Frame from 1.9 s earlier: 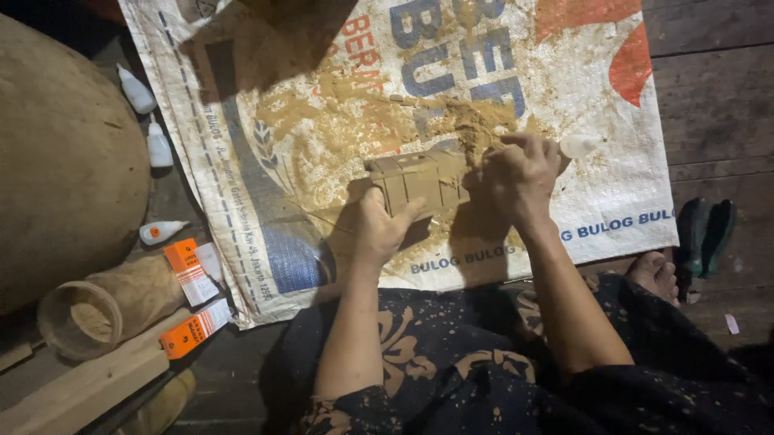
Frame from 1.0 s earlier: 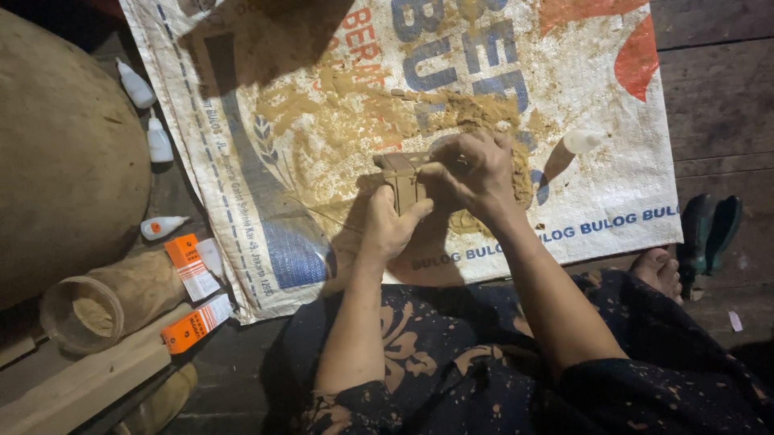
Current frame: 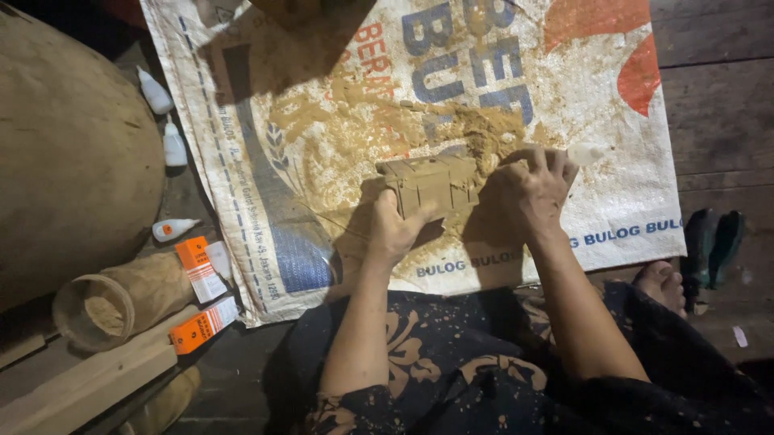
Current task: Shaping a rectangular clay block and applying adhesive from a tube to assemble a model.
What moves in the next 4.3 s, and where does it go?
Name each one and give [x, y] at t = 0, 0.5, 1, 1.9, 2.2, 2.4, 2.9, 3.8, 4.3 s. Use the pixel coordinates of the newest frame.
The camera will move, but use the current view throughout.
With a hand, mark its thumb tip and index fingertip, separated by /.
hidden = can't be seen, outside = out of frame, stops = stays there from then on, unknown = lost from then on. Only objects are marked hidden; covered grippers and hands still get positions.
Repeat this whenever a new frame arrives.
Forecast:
left hand: [431, 210]/[412, 211] [426, 211]/[412, 212] [414, 219]/[408, 218] [433, 210]/[413, 212] [432, 212]/[411, 213] [435, 210]/[416, 211] [404, 221]/[405, 214] [419, 210]/[408, 210] [434, 209]/[416, 209]
right hand: [499, 169]/[508, 172] [438, 181]/[443, 180] [422, 174]/[422, 165] [506, 154]/[507, 151] [518, 161]/[523, 164] [470, 159]/[477, 161] [413, 169]/[419, 165] [439, 161]/[432, 160] [447, 157]/[449, 153]

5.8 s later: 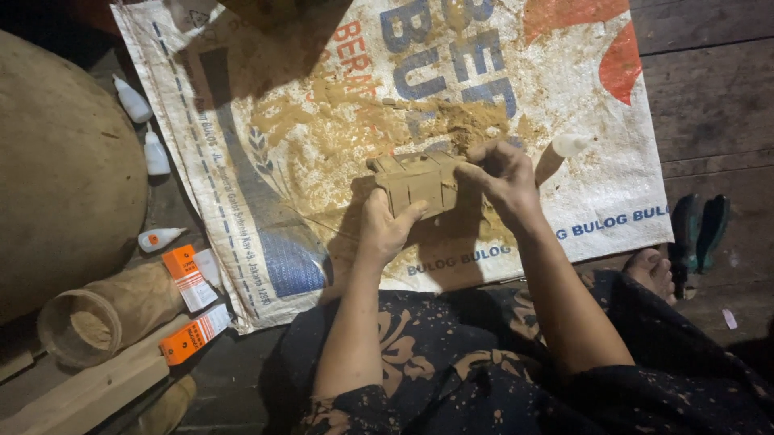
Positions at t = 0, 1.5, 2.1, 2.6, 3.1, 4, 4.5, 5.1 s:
right hand: [453, 171]/[467, 158] [493, 167]/[492, 158] [438, 176]/[450, 170] [461, 149]/[462, 143] [483, 151]/[490, 152] [506, 147]/[504, 141] [494, 153]/[495, 155] [427, 164]/[426, 160]

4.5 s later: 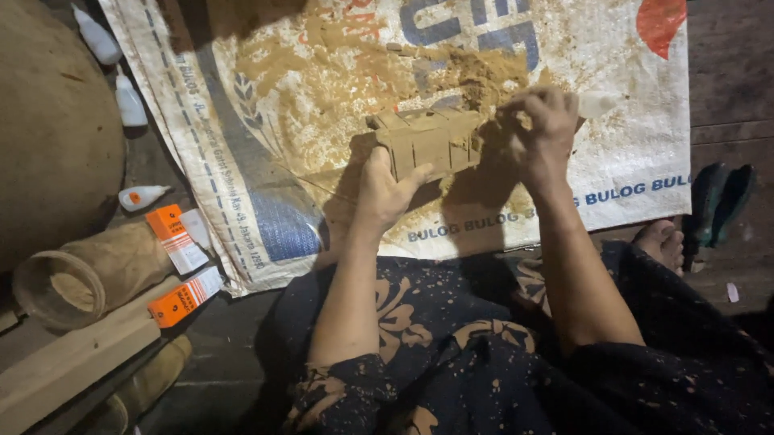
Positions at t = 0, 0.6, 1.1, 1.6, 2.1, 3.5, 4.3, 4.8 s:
left hand: [425, 173]/[399, 170] [413, 173]/[399, 169] [409, 177]/[397, 175] [426, 173]/[403, 172] [414, 183]/[410, 175] [415, 172]/[399, 173] [399, 193]/[398, 186] [427, 173]/[401, 175]
right hand: [506, 111]/[507, 113] [433, 121]/[433, 117] [430, 108]/[429, 107] [511, 125]/[516, 127] [409, 137]/[411, 135] [428, 122]/[424, 126] [410, 128]/[399, 110] [521, 123]/[531, 125]

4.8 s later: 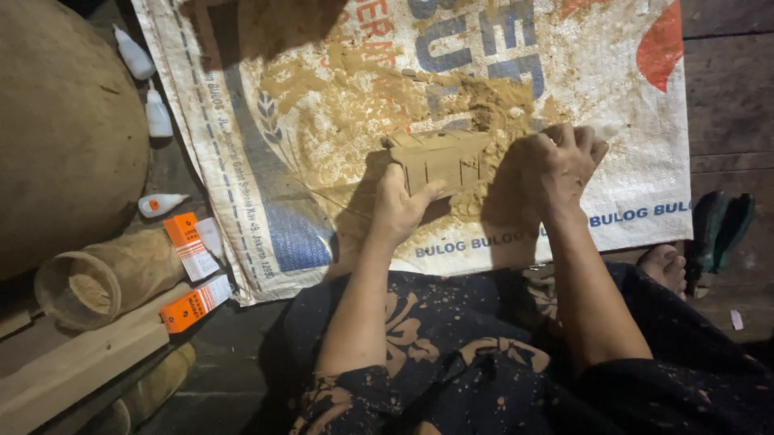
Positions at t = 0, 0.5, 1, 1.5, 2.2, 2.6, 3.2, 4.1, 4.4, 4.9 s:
rectangular brown clay block: [438, 163] [436, 163] [435, 164] [436, 167] [460, 205] [480, 199] [492, 202] stops
small white glue bottle: [605, 132] [605, 132] [605, 132] [605, 132] [605, 132] [603, 144] [498, 206] [481, 217] stops
left hand: [437, 189]/[411, 190] [441, 185]/[413, 186] [441, 188]/[417, 188] [443, 193]/[421, 192] [439, 207]/[434, 187] [416, 209]/[438, 204] [416, 205]/[456, 225] [426, 203]/[484, 187] [423, 207]/[478, 191] [429, 207]/[491, 203]
right hand: [527, 145]/[536, 148] [451, 140]/[466, 133] [446, 152]/[457, 124] [463, 142]/[474, 114] [592, 160]/[630, 135] [598, 145]/[602, 140] [501, 213]/[503, 198] [484, 220]/[486, 210] stops

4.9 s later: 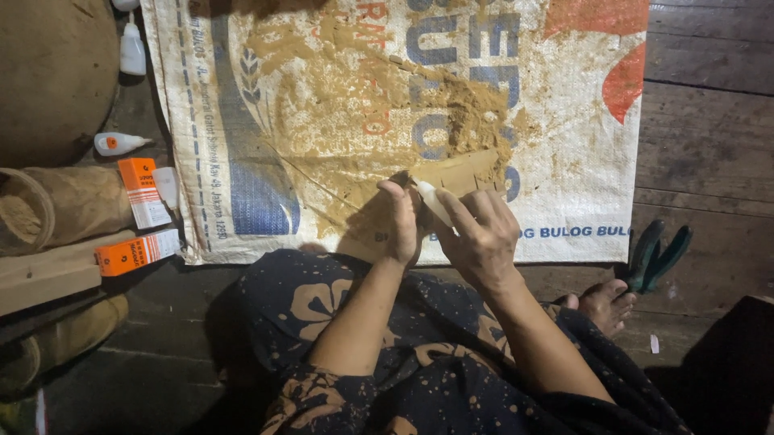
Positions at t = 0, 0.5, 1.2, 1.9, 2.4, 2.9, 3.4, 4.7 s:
small white glue bottle: [437, 203] [442, 200] [456, 196] [464, 193] [472, 190] [480, 188] [487, 186] [519, 176]
left hand: [390, 181]/[450, 190] [384, 186]/[453, 169] [380, 179]/[436, 201] [380, 183]/[449, 192] [377, 191]/[424, 204] [374, 183]/[429, 204] [375, 191]/[416, 207] [370, 192]/[402, 212]
right hand: [439, 207]/[440, 197] [444, 203]/[449, 197] [460, 199]/[462, 194] [467, 197]/[471, 193] [470, 194]/[478, 191] [481, 192]/[485, 189] [484, 190]/[491, 187] [513, 184]/[526, 175]

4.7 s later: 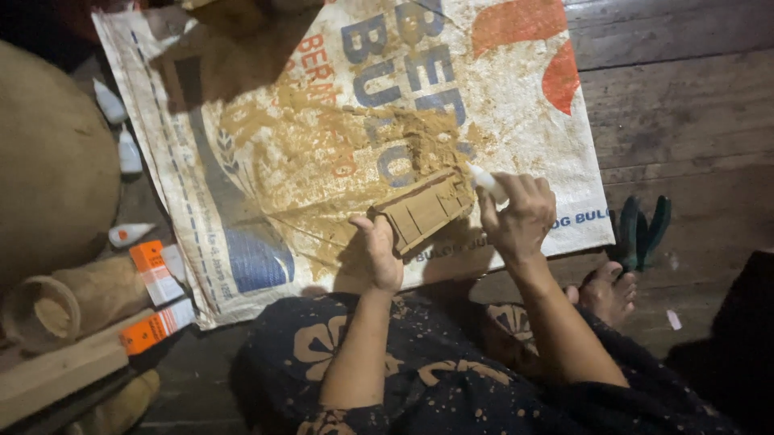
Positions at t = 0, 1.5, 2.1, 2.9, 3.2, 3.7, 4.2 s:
rectangular brown clay block: [423, 209] [277, 175] [345, 167] [359, 167] [369, 171] stops
small white glue bottle: [487, 182] [527, 156] stops
left hand: [353, 227]/[389, 239] [249, 197]/[243, 198] [316, 181]/[310, 176] [330, 177]/[342, 170] [337, 176]/[357, 190] [338, 171]/[359, 190] [341, 177]/[360, 183]
right hand: [484, 191]/[493, 180] [362, 219]/[363, 185] [432, 144]/[414, 124] [431, 178]/[430, 185] [423, 181]/[426, 175] [411, 180]/[415, 163] [407, 183]/[416, 162]

